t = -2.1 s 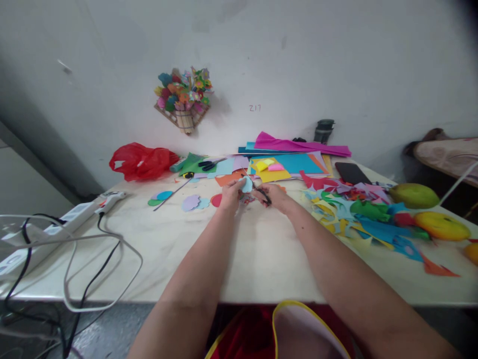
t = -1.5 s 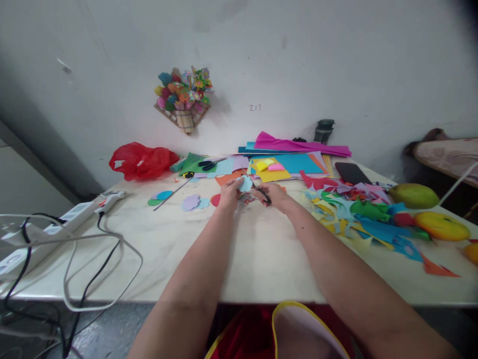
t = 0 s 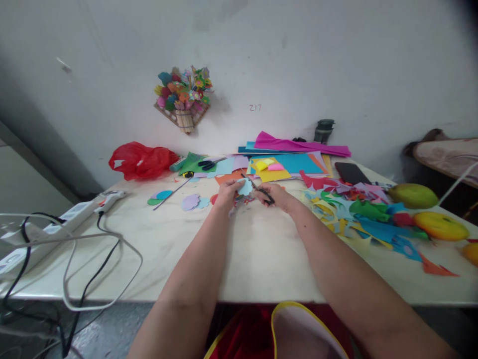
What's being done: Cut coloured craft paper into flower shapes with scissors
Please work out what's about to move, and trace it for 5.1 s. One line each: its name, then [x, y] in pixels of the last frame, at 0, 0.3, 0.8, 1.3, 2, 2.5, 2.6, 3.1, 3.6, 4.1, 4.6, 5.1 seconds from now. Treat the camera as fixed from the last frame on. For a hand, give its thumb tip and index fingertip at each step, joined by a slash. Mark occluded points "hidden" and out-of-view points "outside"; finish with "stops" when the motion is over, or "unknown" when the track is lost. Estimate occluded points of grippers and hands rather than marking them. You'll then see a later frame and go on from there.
black-handled scissors: [260, 190] [260, 191] [260, 191] [259, 190] [258, 188] [259, 190] [259, 190] [259, 190] [259, 190] [265, 181] [269, 178] [265, 180]
left hand: [247, 181]/[240, 187] [247, 181]/[241, 187] [247, 182]/[241, 187] [246, 181]/[243, 184] [247, 180]/[244, 183] [246, 179]/[241, 182] [246, 179]/[241, 182] [245, 179]/[240, 183] [246, 179]/[244, 182] [252, 181]/[248, 185] [259, 185]/[254, 188] [260, 191]/[257, 192]
right hand: [251, 196]/[257, 196] [252, 195]/[258, 196] [252, 195]/[257, 195] [251, 197]/[256, 196] [252, 195]/[258, 196] [253, 196]/[259, 198] [252, 196]/[258, 198] [254, 190]/[260, 197] [253, 195]/[261, 196] [255, 190]/[261, 184] stops

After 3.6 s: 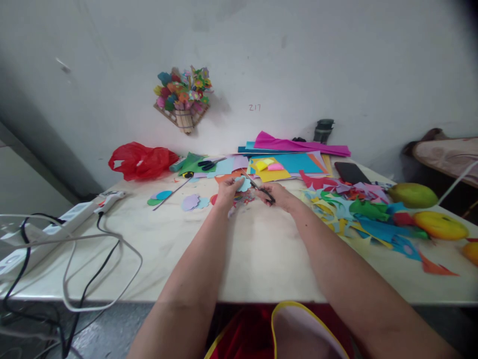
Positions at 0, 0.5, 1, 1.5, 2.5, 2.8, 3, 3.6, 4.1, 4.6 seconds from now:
light blue paper flower cutout: [245, 184] [250, 187] [254, 190] [252, 189] [245, 185] stops
black-handled scissors: [259, 189] [265, 181] [269, 178] [265, 180] [262, 190] stops
left hand: [246, 179]/[244, 182] [252, 181]/[248, 185] [258, 185]/[253, 188] [260, 191]/[256, 192] [249, 184]/[248, 185] stops
right hand: [253, 195]/[261, 196] [255, 190]/[261, 184] [258, 187]/[263, 180] [258, 190]/[261, 180] [255, 194]/[260, 197] stops

